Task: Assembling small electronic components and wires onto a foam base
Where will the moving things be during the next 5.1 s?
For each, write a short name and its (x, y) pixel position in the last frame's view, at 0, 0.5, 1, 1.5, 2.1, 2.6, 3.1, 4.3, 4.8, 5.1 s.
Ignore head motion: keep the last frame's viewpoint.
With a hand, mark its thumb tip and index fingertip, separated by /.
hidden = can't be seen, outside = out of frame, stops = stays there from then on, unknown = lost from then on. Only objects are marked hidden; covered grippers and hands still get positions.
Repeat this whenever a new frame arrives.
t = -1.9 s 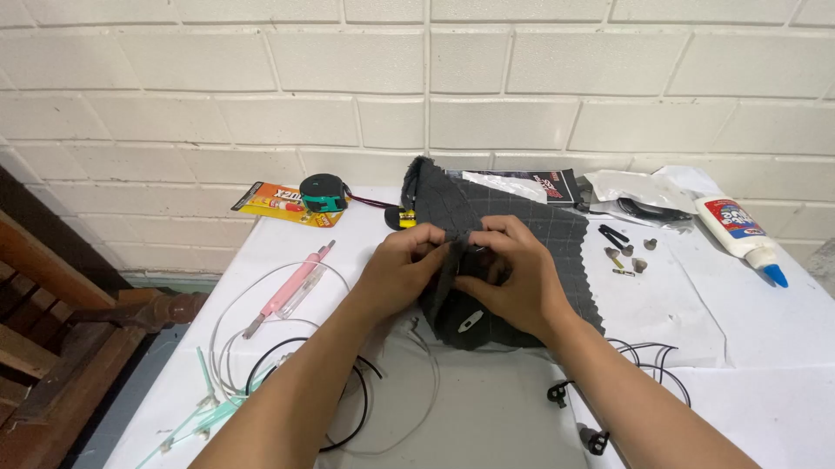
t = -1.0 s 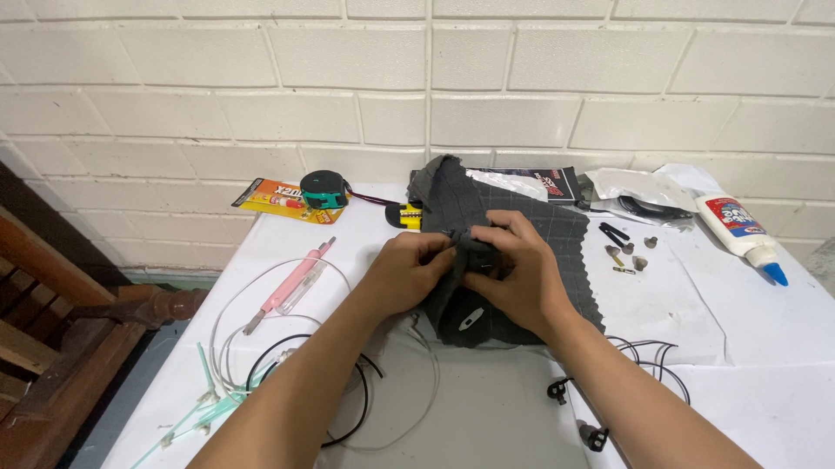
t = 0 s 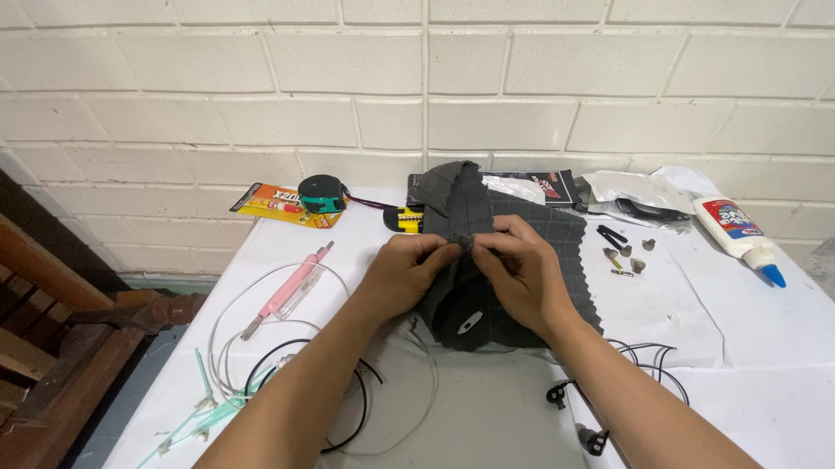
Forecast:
dark gray checked cloth: (506, 250) (508, 251) (504, 252) (505, 253) (505, 250) (502, 250) (496, 249) (471, 266) (467, 274) (467, 274)
left hand: (454, 250)/(456, 264) (458, 246)/(459, 259) (452, 259)/(458, 248) (449, 256)/(453, 250) (447, 256)/(456, 245) (446, 255)/(451, 242) (445, 243)/(446, 237) (410, 193)/(397, 208) (455, 308)/(453, 319) (443, 306)/(455, 301)
right hand: (481, 245)/(470, 243) (469, 256)/(474, 244) (480, 250)/(481, 240) (474, 252)/(476, 245) (470, 255)/(469, 252) (470, 254)/(468, 265) (469, 252)/(471, 269) (527, 223)/(514, 247) (533, 228)/(522, 252) (527, 230)/(516, 253)

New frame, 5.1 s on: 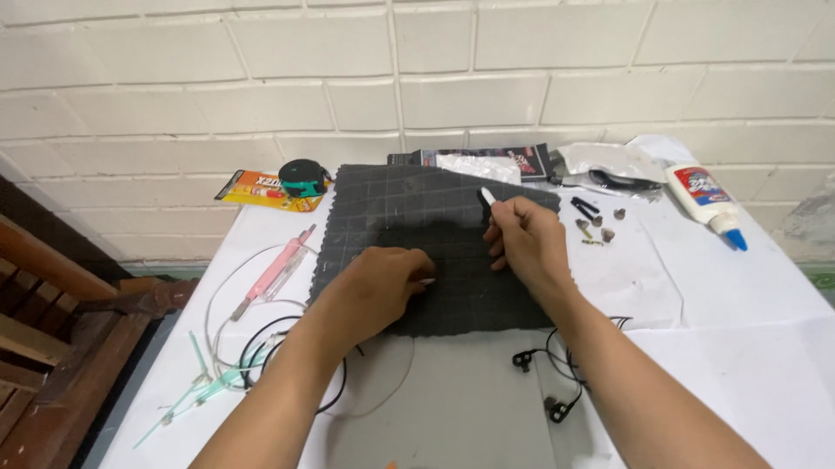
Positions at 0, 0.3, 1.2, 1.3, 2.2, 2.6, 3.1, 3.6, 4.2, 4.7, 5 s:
dark gray checked cloth: (437, 250) (440, 251) (416, 230) (412, 234) (411, 237) (406, 236) (432, 243) stops
plain white oval plastic piece: (488, 197) (470, 205) (504, 187) (458, 212) (457, 214) (457, 215) (644, 142) (511, 194) (495, 198) (499, 190) (492, 187)
thin mint-green stick: hidden hidden (449, 247) (445, 246) (439, 234) (452, 236) (470, 239) (492, 243) (486, 244) (468, 231) (448, 213)
left hand: (417, 281)/(429, 276) (420, 282)/(433, 283) (406, 229)/(422, 247) (402, 222)/(422, 228) (417, 223)/(430, 253) (412, 206)/(436, 233) (484, 305)/(488, 292) (473, 248)/(478, 232) (452, 243)/(457, 238) (433, 225)/(441, 224) (417, 211)/(417, 203)
right hand: (496, 205)/(487, 228) (479, 213)/(475, 235) (509, 205)/(505, 217) (470, 222)/(464, 239) (449, 237)/(451, 259) (468, 222)/(462, 240) (642, 157)/(637, 181) (529, 208)/(525, 226) (514, 211)/(511, 228) (511, 204)/(506, 224) (504, 203)/(492, 219)

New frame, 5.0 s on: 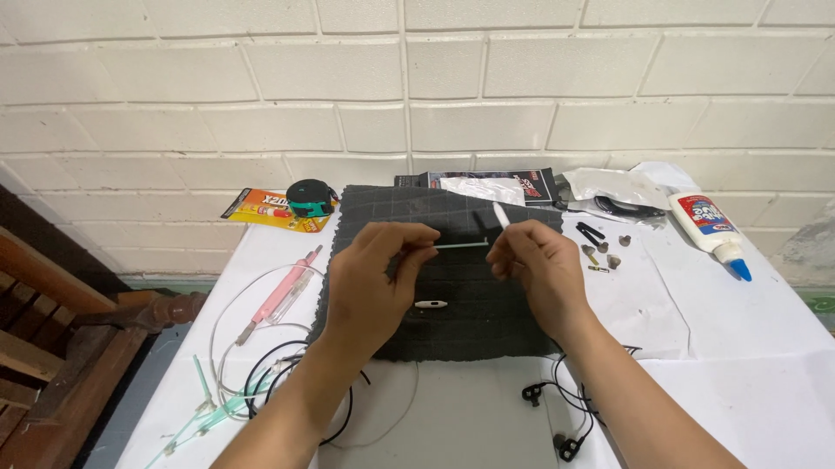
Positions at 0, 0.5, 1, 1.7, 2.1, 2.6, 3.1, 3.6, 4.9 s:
plain white oval plastic piece: (501, 216) (464, 243) (460, 247) (458, 250) (452, 249) (452, 251) (451, 253) (454, 259) (471, 261)
thin mint-green stick: (461, 245) (437, 264) hidden hidden hidden (445, 257) (443, 260) (441, 263) (432, 281)
left hand: (430, 242)/(430, 235) (428, 272)/(432, 240) (441, 261)/(450, 254) (434, 253)/(449, 241) (440, 260)/(436, 248) (434, 264)/(433, 252) (436, 263)/(435, 254) (441, 264)/(436, 254) (457, 269)/(439, 262)
right hand: (513, 232)/(501, 248) (476, 252)/(467, 264) (471, 255)/(462, 267) (467, 256)/(456, 271) (464, 256)/(452, 273) (465, 254)/(453, 274) (463, 257)/(453, 274) (453, 273)/(454, 284) (476, 269)/(469, 237)

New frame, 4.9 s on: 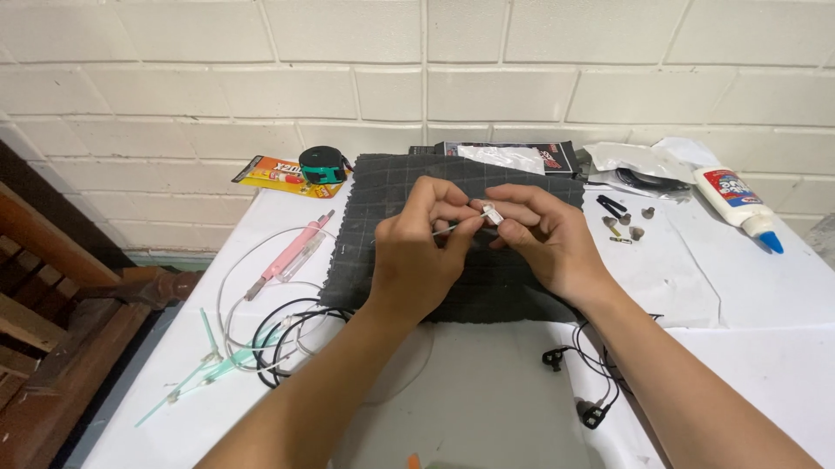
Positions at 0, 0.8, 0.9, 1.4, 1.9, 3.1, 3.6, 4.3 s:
plain white oval plastic piece: (492, 215) (489, 246) stops
thin mint-green stick: (453, 228) (458, 225) (459, 229) (450, 218) (256, 337) hidden hidden hidden
thin mint-green stick: hidden hidden hidden hidden (196, 370) hidden hidden (483, 228)
left hand: (480, 217)/(461, 207) (470, 220)/(462, 210) (477, 227)/(469, 212) (175, 385)/(167, 362) (177, 371)/(180, 367) (437, 212)/(442, 211) (466, 227)/(459, 225) (474, 227)/(474, 224)
right hand: (497, 223)/(489, 193) (489, 221)/(489, 195) (487, 222)/(481, 212) (481, 222)/(485, 205) (280, 337)/(277, 333) (463, 223)/(446, 225) (489, 230)/(476, 225) (499, 228)/(486, 227)

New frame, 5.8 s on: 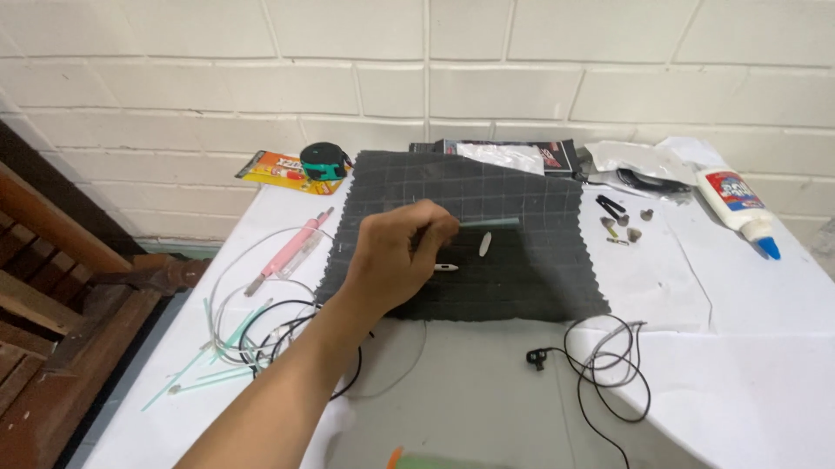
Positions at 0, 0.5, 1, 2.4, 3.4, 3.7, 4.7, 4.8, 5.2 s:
white oval plastic piece with a hole: (444, 267) (444, 267) (444, 267) (528, 202) (487, 217) (497, 213) (492, 221) stops
thin mint-green stick: (487, 223) (476, 218) (469, 207) (451, 243) (470, 225) (475, 211) (474, 223) stops
left hand: (457, 214)/(453, 235) (455, 213)/(450, 227) (441, 207)/(440, 213) (428, 231)/(410, 244) (461, 213)/(459, 218) (450, 211)/(456, 201) (452, 207)/(462, 203) (453, 208)/(466, 204) (453, 220)/(462, 210)

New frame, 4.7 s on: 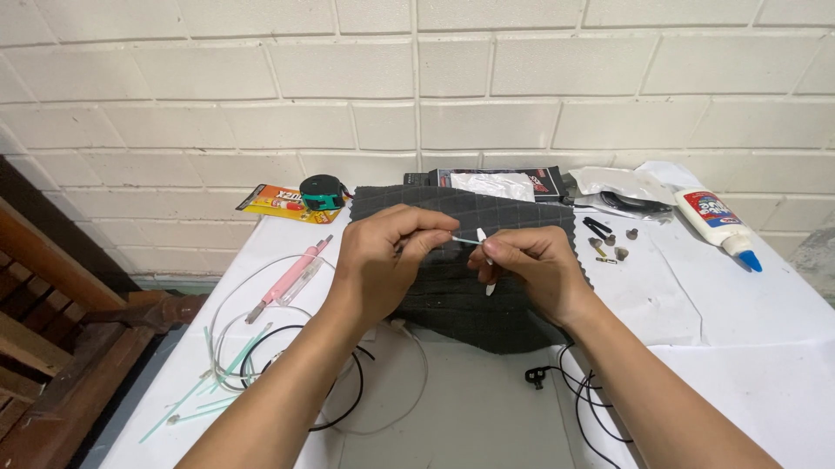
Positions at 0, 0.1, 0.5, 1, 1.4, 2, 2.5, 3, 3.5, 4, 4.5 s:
white oval plastic piece with a hole: (483, 240) (483, 239) (483, 238) (484, 238) (480, 242) (475, 245) (470, 251) (480, 237) (490, 233) (485, 251) (469, 255)
thin mint-green stick: (466, 241) (465, 239) (465, 240) (467, 238) (465, 242) (464, 245) (467, 252) (438, 193) (428, 224) (418, 255) (437, 250)
left hand: (444, 226)/(453, 222) (446, 226)/(457, 222) (446, 238)/(453, 228) (443, 239)/(451, 220) (448, 231)/(456, 232) (453, 236)/(450, 248) (448, 233)/(423, 260) (408, 200)/(421, 185) (422, 219)/(426, 198) (452, 236)/(463, 238) (464, 248)/(468, 242)
right hand: (485, 242)/(474, 260) (486, 242)/(475, 262) (486, 242)/(476, 258) (485, 242)/(475, 259) (483, 246)/(473, 263) (482, 252)/(467, 268) (467, 262)/(461, 273) (469, 256)/(477, 222) (469, 245)/(472, 229) (468, 257)/(467, 239) (459, 281)/(457, 234)

